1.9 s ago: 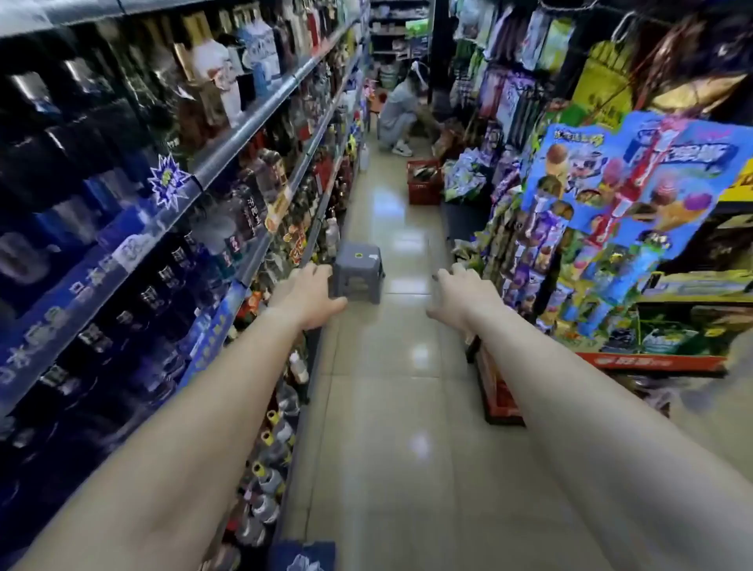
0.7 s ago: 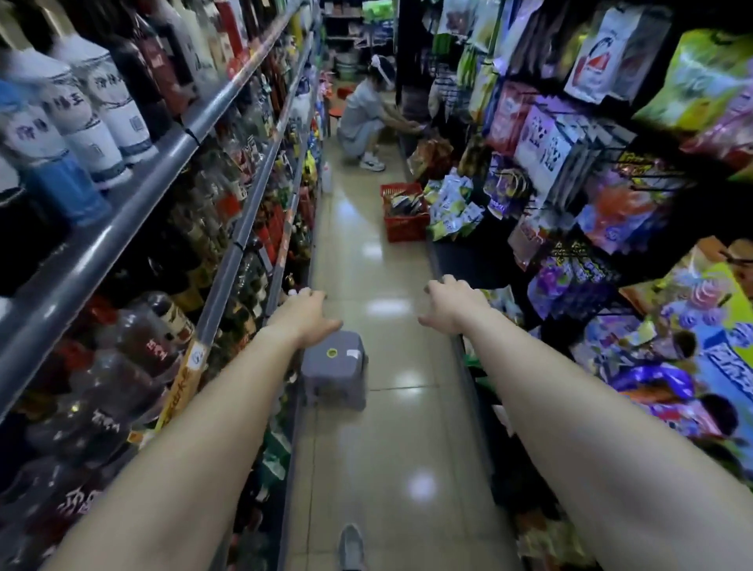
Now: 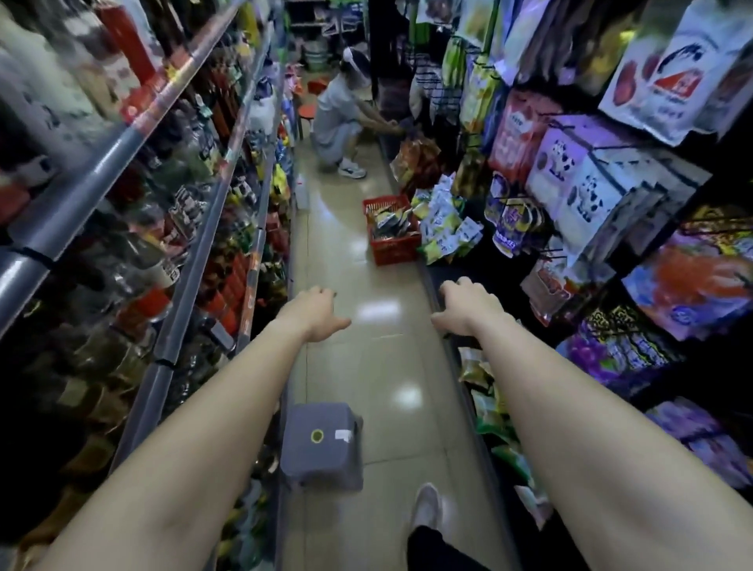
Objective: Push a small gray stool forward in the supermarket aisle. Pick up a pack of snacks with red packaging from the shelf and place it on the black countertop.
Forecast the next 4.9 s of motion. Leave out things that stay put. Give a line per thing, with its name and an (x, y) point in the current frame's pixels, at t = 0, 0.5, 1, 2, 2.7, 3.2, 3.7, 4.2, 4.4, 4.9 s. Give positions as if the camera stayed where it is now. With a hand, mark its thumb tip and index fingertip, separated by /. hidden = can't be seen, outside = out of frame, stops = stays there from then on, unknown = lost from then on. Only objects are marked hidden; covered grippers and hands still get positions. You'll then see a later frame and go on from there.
left hand: (350, 319)/(332, 290) (394, 232)/(378, 218) (381, 175)/(370, 168) (435, 145)/(433, 139) (477, 182)/(497, 178) (505, 253)/(530, 251) (511, 373)/(525, 365) (486, 402)/(504, 393) (493, 414)/(514, 404) (525, 455)/(548, 452)
right hand: (434, 318)/(445, 294) (457, 232)/(468, 220) (431, 173)/(441, 169) (469, 157)/(481, 157) (498, 208)/(525, 219) (521, 279)/(549, 294) (527, 405)/(547, 418) (501, 436)/(520, 446) (502, 457)/(524, 468) (527, 501)/(555, 516)

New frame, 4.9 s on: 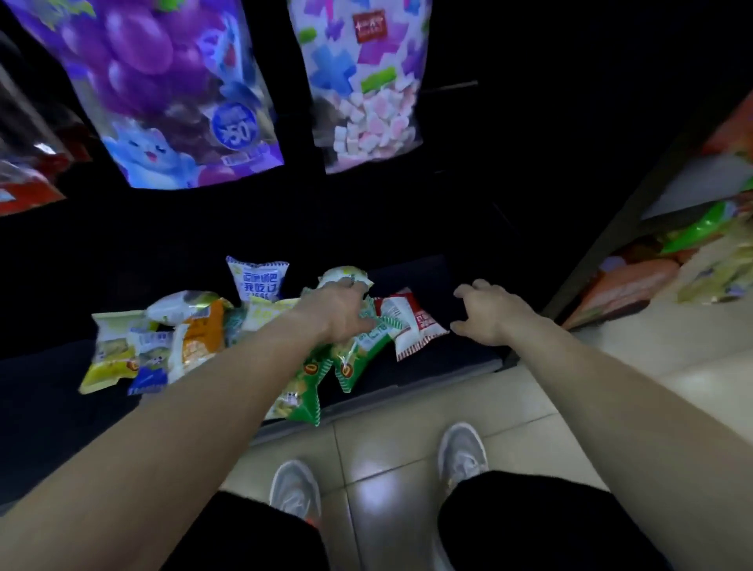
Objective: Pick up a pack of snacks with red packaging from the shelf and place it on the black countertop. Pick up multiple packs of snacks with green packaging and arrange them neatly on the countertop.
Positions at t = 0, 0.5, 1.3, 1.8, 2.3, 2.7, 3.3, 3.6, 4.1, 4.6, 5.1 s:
red and white snack pack: (412, 324) (411, 324) (437, 307) (438, 302) (431, 317) (426, 260) (436, 241) (436, 239) (430, 235) stops
green and white snack pack: (365, 344) (365, 344) (365, 344) (365, 344) (365, 344) (365, 344) (365, 344) (365, 344) (365, 344) (365, 344) (383, 330)
left hand: (375, 319)/(364, 281) (390, 332)/(389, 305) (398, 323)/(390, 285) (400, 319)/(394, 279) (427, 323)/(422, 287) (429, 263)/(408, 233) (435, 246)/(426, 221) (432, 244)/(422, 215) (376, 274)/(363, 240) (334, 319)/(325, 284) (344, 329)/(340, 297)
right hand: (448, 327)/(458, 290) (426, 344)/(429, 318) (454, 289)/(456, 291) (446, 310)/(455, 285) (436, 312)/(441, 272) (444, 303)/(455, 281) (440, 310)/(445, 296) (437, 315)/(441, 302) (412, 300)/(418, 284) (372, 330)/(394, 306) (389, 341)/(402, 311)

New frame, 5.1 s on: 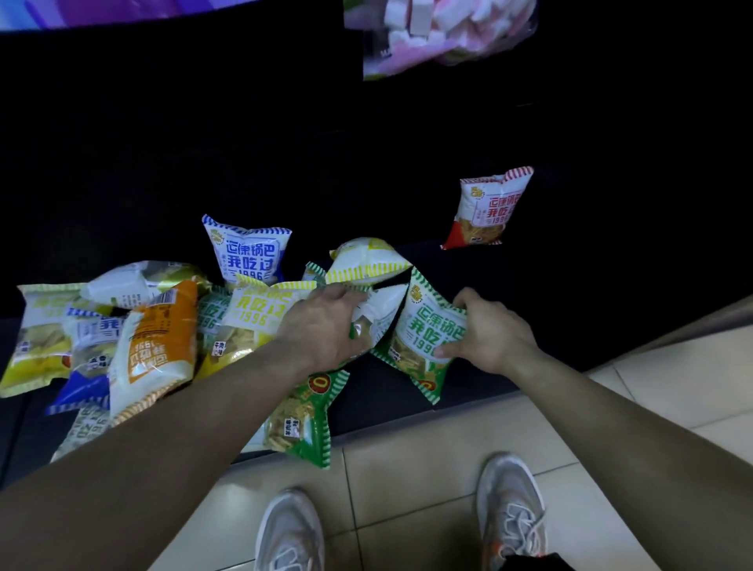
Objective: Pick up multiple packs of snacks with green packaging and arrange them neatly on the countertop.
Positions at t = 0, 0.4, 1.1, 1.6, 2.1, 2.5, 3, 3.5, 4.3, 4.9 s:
green and white snack pack: (422, 336) (466, 340) (493, 281) (514, 246) (520, 245) (513, 238) stops
green and white snack pack: (371, 320) (371, 320) (371, 320) (371, 320) (371, 320) (371, 320) (371, 320) (371, 355) (408, 347) (402, 336)
left hand: (369, 334)/(364, 285) (446, 341)/(438, 272) (506, 286)/(463, 230) (519, 253)/(496, 210) (515, 243)/(500, 205) (491, 250)/(475, 194) (353, 352)/(341, 282) (304, 355)/(295, 297) (328, 352)/(322, 297) (353, 357)/(336, 287)
right hand: (433, 354)/(453, 311) (474, 362)/(487, 318) (547, 319)/(563, 293) (533, 333)/(536, 313) (516, 338)/(519, 318) (530, 328)/(535, 301) (442, 330)/(443, 286) (357, 414)/(366, 349) (439, 323)/(438, 299) (423, 339)/(426, 277)

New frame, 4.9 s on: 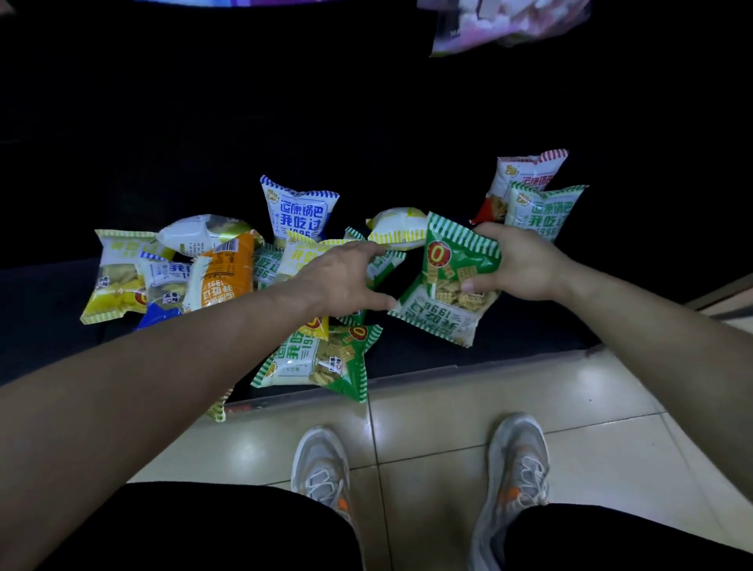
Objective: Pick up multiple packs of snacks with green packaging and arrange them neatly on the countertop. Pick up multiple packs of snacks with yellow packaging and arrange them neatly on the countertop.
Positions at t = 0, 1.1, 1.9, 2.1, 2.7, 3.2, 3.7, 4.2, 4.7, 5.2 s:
green and white snack pack: (448, 280) (449, 272) (451, 269) (481, 270) (554, 257) (556, 255) (561, 242) stops
yellow and white snack pack: (399, 227) (399, 227) (399, 227) (399, 227) (399, 227) (399, 227) (399, 227) (393, 227) (394, 222) (425, 252)
left hand: (397, 303)/(383, 244) (428, 274)/(407, 215) (446, 263)/(422, 207) (485, 259)/(466, 210) (555, 250)/(543, 219) (542, 253)/(530, 201) (387, 273)/(372, 214) (322, 274)/(299, 221) (346, 269)/(322, 220) (393, 259)/(362, 185)
right hand: (459, 291)/(463, 240) (480, 300)/(481, 256) (509, 278)/(519, 231) (556, 306)/(559, 261) (584, 305)/(590, 275) (565, 305)/(572, 277) (481, 263)/(492, 219) (411, 255)/(403, 214) (399, 226)/(404, 197) (433, 233)/(436, 210)

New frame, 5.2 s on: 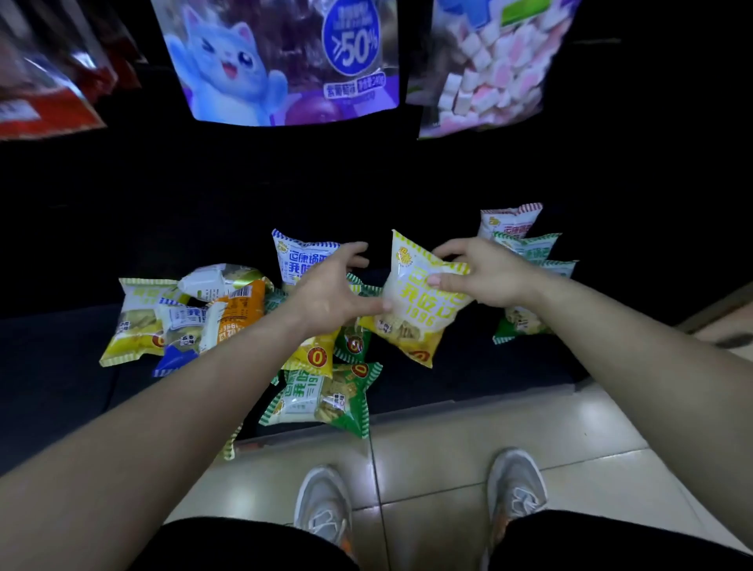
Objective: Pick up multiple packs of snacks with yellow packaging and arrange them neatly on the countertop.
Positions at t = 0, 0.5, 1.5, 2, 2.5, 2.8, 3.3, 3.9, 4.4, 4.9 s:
yellow and white snack pack: (419, 297) (419, 309) (499, 344) (540, 326) (571, 334) (577, 333) (560, 329) stops
yellow and white snack pack: (313, 350) (313, 350) (313, 350) (313, 350) (313, 350) (313, 350) (313, 350) (313, 350) (297, 327) (329, 319)
left hand: (391, 304)/(364, 241) (419, 308)/(407, 276) (487, 348)/(480, 294) (546, 333)/(525, 286) (570, 336)/(553, 303) (577, 337)/(562, 285) (447, 315)/(438, 247) (282, 318)/(253, 264) (268, 323)/(243, 277) (295, 307)/(273, 245)
right hand: (425, 281)/(427, 260) (453, 282)/(459, 259) (511, 347)/(514, 296) (589, 380)/(589, 359) (604, 392)/(600, 379) (601, 390)/(597, 377) (535, 318)/(537, 294) (318, 306)/(334, 272) (292, 321)/(320, 299) (338, 324)/(335, 274)

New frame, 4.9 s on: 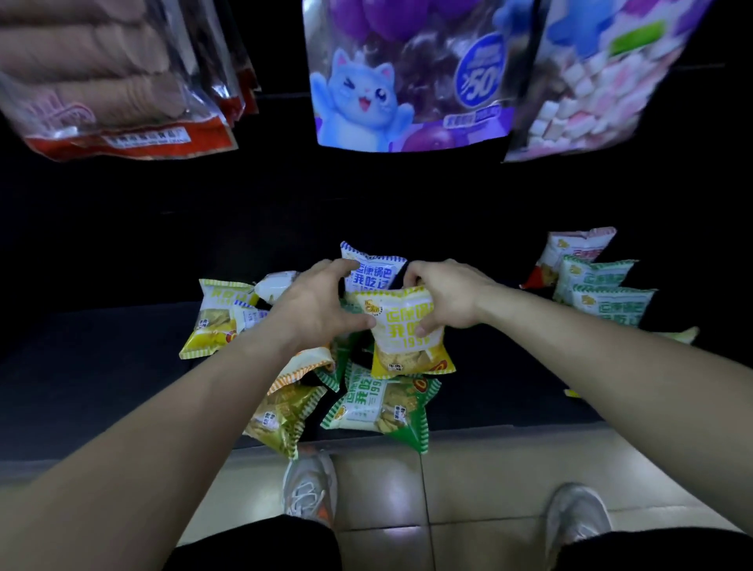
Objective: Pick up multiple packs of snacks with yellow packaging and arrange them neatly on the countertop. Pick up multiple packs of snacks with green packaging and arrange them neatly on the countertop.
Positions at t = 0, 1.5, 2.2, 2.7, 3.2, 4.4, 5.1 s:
yellow and white snack pack: (402, 332) (510, 271) (511, 264) (507, 259) stops
green and white snack pack: (382, 405) (382, 405) (382, 405) (382, 405) (377, 404) (423, 324) (468, 334)
left hand: (376, 319)/(357, 258) (514, 277)/(498, 243) (509, 262)/(498, 225) (408, 312)/(397, 272) (330, 382)/(334, 347) (386, 336)/(361, 281) (476, 347)/(445, 282)
right hand: (413, 338)/(411, 288) (588, 289)/(598, 263) (571, 289)/(584, 256) (498, 295)/(499, 260) (390, 417)/(400, 373) (442, 393)/(447, 288) (534, 357)/(547, 285)

